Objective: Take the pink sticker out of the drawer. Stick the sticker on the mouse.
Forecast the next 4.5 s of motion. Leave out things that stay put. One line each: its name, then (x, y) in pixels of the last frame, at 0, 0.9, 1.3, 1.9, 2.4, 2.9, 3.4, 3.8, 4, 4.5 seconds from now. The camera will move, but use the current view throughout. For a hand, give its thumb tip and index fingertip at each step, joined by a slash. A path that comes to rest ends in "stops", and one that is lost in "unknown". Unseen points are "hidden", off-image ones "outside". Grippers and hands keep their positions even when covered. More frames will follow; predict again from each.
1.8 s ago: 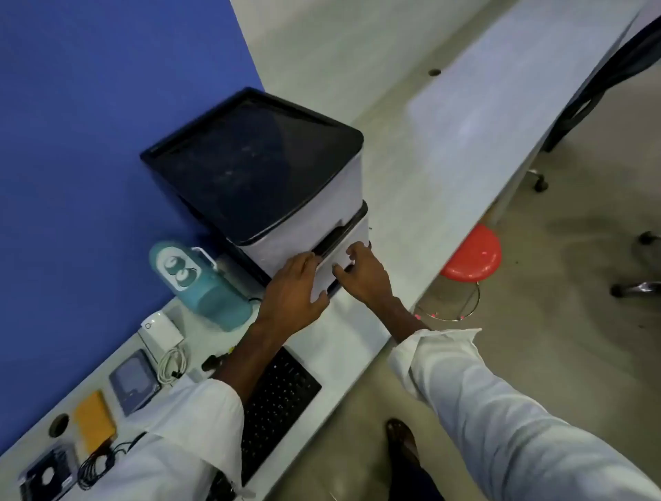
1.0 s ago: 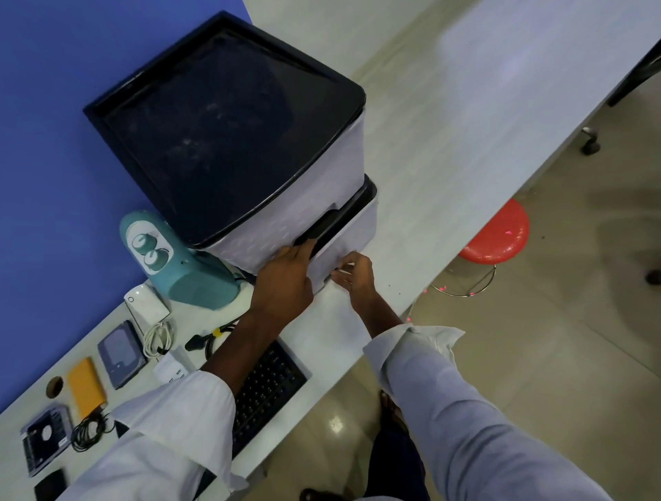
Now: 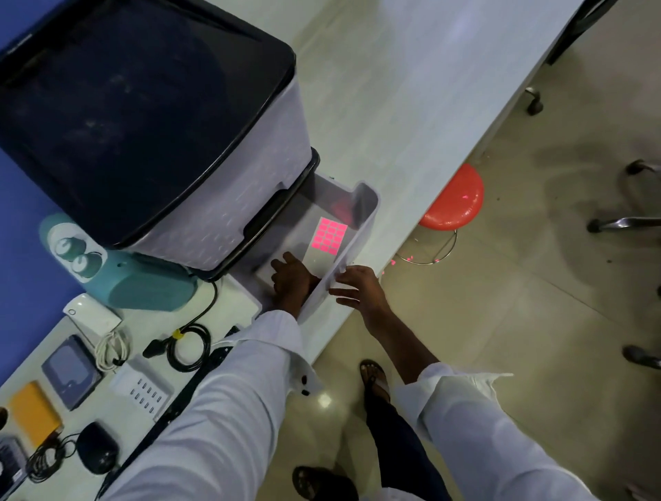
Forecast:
pale lavender plastic drawer: (320, 244) (316, 206) (300, 234) stops
sheet of pink stickers: (321, 251) (235, 284) (152, 360) (68, 474) (73, 480) (68, 484) (57, 494) (48, 500) outside outside
left hand: (315, 277)/(288, 259) (222, 313)/(218, 298) (165, 381)/(157, 366) (86, 460)/(56, 456) (99, 450)/(89, 436) (98, 447)/(96, 435) (105, 445)/(94, 438) (102, 448)/(93, 441) (94, 448)/(88, 443) (93, 459)/(83, 463)
right hand: (342, 277)/(341, 278) (270, 269)/(292, 248) (202, 327)/(210, 326) (109, 441)/(111, 438) (113, 438)/(117, 431) (118, 438)/(117, 431) (111, 444)/(116, 436) (112, 444)/(109, 440) (119, 443)/(113, 439) (89, 453)/(88, 461)

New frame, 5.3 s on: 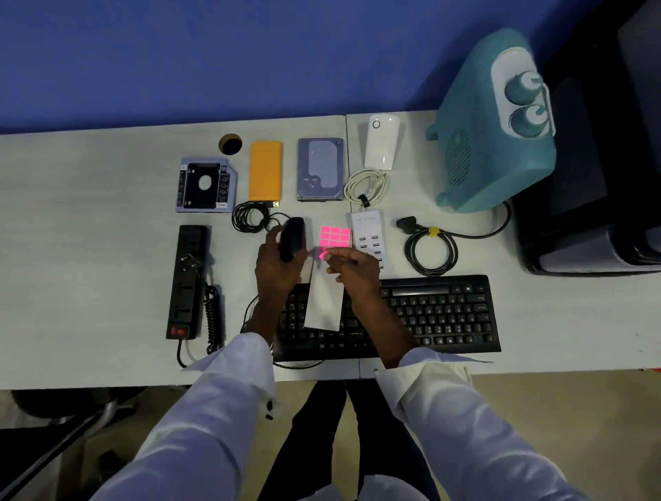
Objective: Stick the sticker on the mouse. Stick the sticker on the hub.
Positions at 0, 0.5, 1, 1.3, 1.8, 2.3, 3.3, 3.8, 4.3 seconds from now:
sheet of pink stickers: (328, 278) (328, 278) (328, 278) (328, 278) (328, 278) (328, 278) (326, 272) (325, 273) (354, 241)
black wired mouse: (292, 239) (274, 252) (274, 252) (274, 253) (287, 241) (297, 241) stops
small pink sticker: (322, 255) (277, 247) (274, 245) (274, 245) hidden hidden hidden hidden hidden
small pink sticker: hidden hidden hidden hidden hidden hidden hidden (316, 246) (365, 253)
left hand: (298, 248)/(281, 231) (260, 257)/(278, 247) (260, 257)/(277, 246) (260, 257)/(274, 247) (300, 257)/(271, 226) (321, 266)/(308, 243) (322, 256)/(320, 250) (313, 243)/(315, 244) (360, 249)/(360, 246)
right hand: (326, 255)/(326, 252) (283, 248)/(281, 244) (272, 246)/(276, 239) (274, 245)/(289, 234) (320, 274)/(326, 257) (339, 282)/(350, 265) (333, 272)/(330, 259) (338, 259)/(345, 255) (368, 257)/(366, 250)

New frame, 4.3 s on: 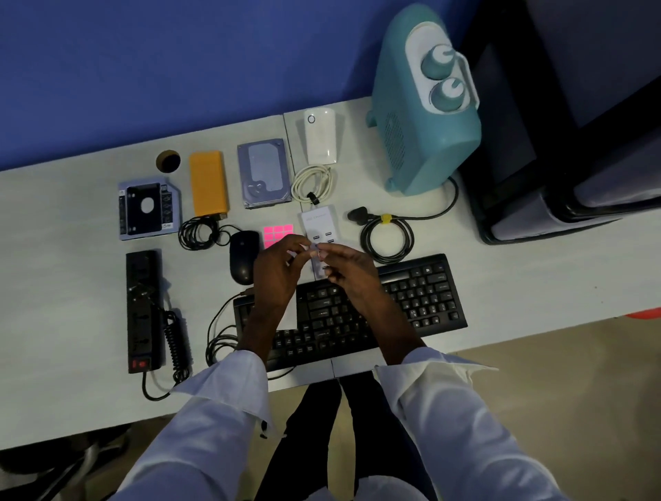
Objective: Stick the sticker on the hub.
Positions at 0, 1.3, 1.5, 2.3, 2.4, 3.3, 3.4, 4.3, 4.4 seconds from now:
sheet of pink stickers: (279, 240) (279, 240) (279, 240) (279, 240) (279, 240) (279, 240) (279, 240) (274, 277) (273, 278)
small pink sticker: (315, 252) (320, 235) (318, 238) (314, 243) (317, 240) hidden hidden hidden hidden
left hand: (310, 249)/(309, 247) (305, 246)/(313, 226) (306, 245)/(314, 226) (306, 244)/(313, 229) (306, 234)/(306, 231) (320, 251)/(299, 231) (305, 258)/(286, 240) (266, 269)/(261, 256) (267, 265)/(263, 252)
right hand: (318, 256)/(315, 249) (320, 235)/(334, 235) (319, 238)/(333, 237) (320, 247)/(338, 250) (326, 251)/(338, 251) (333, 249)/(332, 239) (319, 257)/(319, 249) (282, 277)/(280, 272) (282, 278)/(280, 268)

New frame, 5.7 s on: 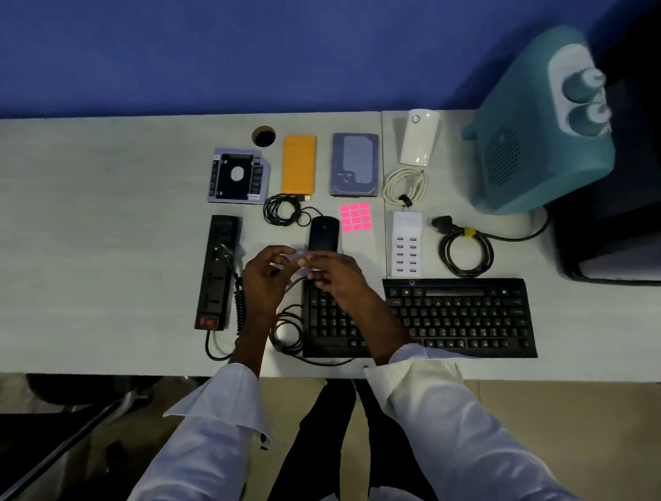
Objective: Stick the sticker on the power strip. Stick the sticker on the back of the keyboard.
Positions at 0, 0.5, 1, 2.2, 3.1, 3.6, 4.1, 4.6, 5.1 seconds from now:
black power strip: (217, 272) (216, 268) (211, 264) (234, 270) (214, 262) stops
small pink sticker: (305, 261) (268, 265) (248, 262) (241, 254) hidden hidden hidden hidden hidden
left hand: (298, 260)/(292, 255) (246, 283)/(202, 265) (231, 275)/(204, 265) (229, 277)/(257, 278) (237, 272)/(197, 250) (250, 267)/(199, 255) (355, 251)/(344, 226) (356, 260)/(351, 231) (359, 261)/(347, 232)
right hand: (304, 259)/(303, 256) (267, 265)/(268, 262) (249, 261)/(252, 259) (239, 252)/(260, 240) (286, 271)/(288, 260) (322, 260)/(320, 252) (364, 251)/(380, 240) (364, 239)/(391, 237) (363, 255)/(390, 253)

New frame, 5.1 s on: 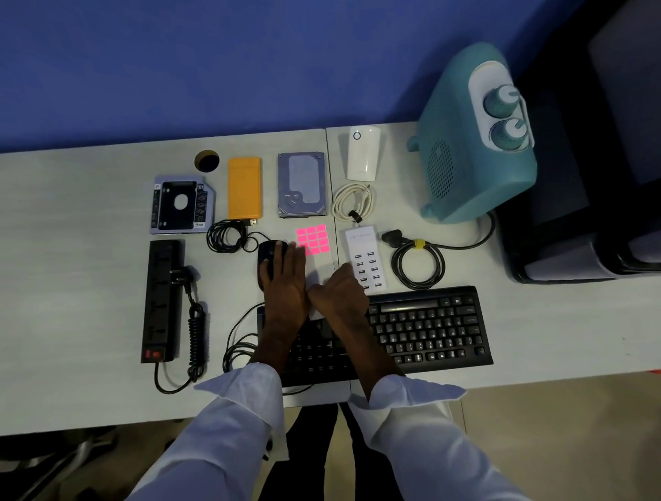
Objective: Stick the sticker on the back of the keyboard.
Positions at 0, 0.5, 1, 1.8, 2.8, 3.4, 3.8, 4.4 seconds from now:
sheet of pink stickers: (318, 268) (320, 271) (321, 273) (311, 286) (311, 289) (312, 294) (316, 289) (336, 288)
small pink sticker: hidden hidden hidden hidden hidden (307, 252) (304, 264) (353, 296)
left hand: (313, 282)/(298, 253) (316, 290)/(295, 259) (313, 281)/(299, 263) (303, 257)/(289, 234) (314, 265)/(310, 248) (302, 252)/(304, 250) (300, 265)/(301, 263) (348, 318)/(345, 289)
right hand: (313, 278)/(342, 273) (319, 290)/(340, 283) (317, 283)/(335, 283) (313, 288)/(324, 295) (322, 273)/(321, 263) (323, 279)/(320, 266) (329, 270)/(326, 265) (356, 300)/(354, 291)

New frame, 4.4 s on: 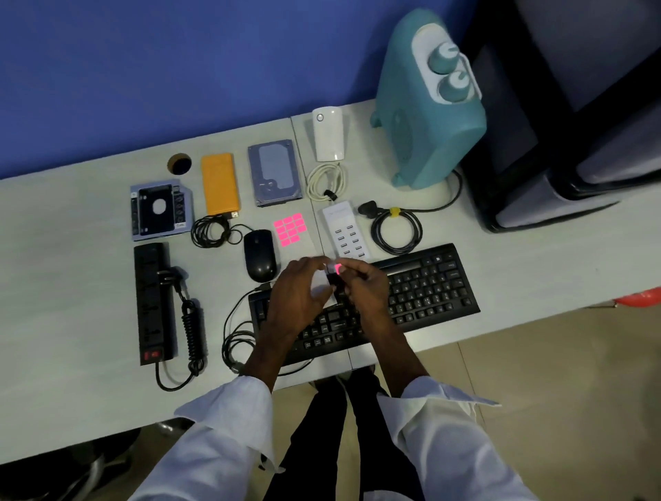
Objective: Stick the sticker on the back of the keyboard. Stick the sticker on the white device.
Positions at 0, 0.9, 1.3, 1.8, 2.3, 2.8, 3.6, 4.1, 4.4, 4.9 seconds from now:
sheet of pink stickers: (299, 253) (299, 253) (299, 253) (299, 253) (299, 253) (299, 253) (299, 253) (292, 245) (279, 232) (279, 212)
black keyboard: (362, 303) (364, 293) (365, 269) (358, 258) (358, 257) (370, 292) (367, 309) stops
small pink sticker: (338, 268) (414, 329) (404, 296) (385, 262) (384, 259) hidden hidden hidden hidden hidden
left hand: (335, 287)/(329, 260) (361, 332)/(356, 263) (356, 294)/(360, 262) (342, 270)/(360, 248) (342, 272)/(360, 249) (351, 325)/(373, 279) (359, 360)/(366, 312) (313, 284)/(304, 256) (300, 269)/(292, 255) (300, 260)/(295, 245)
right hand: (341, 270)/(338, 262) (412, 333)/(413, 329) (405, 298)/(404, 299) (385, 265)/(386, 264) (391, 260)/(398, 266) (403, 306)/(401, 298) (397, 336)/(403, 336) (320, 266)/(324, 261) (299, 257)/(316, 249) (296, 245)/(312, 228)

